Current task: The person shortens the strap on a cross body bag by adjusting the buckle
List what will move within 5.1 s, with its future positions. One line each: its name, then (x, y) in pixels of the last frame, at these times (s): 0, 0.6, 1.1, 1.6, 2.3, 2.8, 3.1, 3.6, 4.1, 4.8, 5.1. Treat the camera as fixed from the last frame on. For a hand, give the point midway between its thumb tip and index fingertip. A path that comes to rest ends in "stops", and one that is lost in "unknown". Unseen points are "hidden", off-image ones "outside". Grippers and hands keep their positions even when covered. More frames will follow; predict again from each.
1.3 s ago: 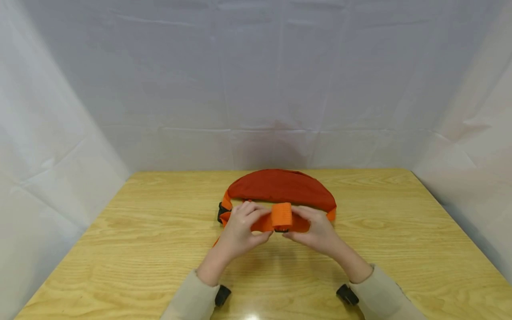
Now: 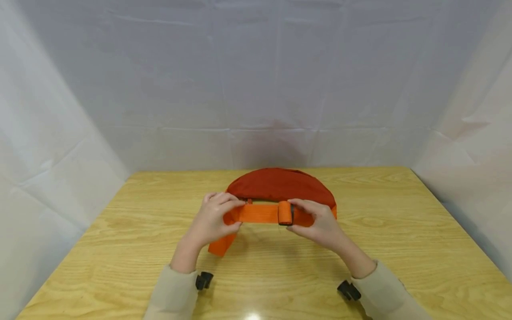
left hand: (238, 212) (226, 207) (221, 206) (226, 212) (238, 212) (255, 214) (265, 218) (271, 222) stops

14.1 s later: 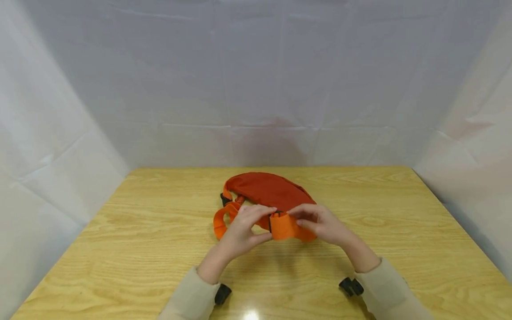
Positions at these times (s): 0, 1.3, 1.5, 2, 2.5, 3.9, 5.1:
left hand: (269, 221) (270, 223) (270, 224) (269, 223) (266, 220) (238, 210) (221, 207)
right hand: (284, 217) (274, 221) (273, 223) (275, 221) (275, 221) (283, 212) (286, 210)

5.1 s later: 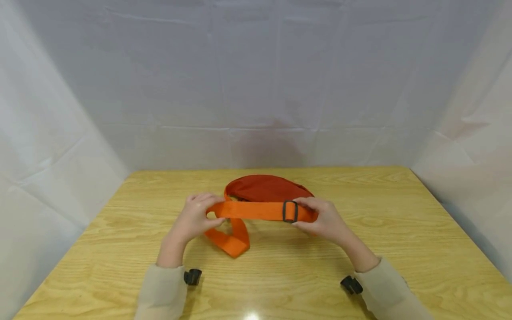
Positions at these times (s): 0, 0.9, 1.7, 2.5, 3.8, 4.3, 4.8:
left hand: (220, 209) (242, 211) (263, 222) (267, 222) (268, 226) (267, 225) (271, 227)
right hand: (285, 211) (280, 215) (275, 222) (278, 219) stops

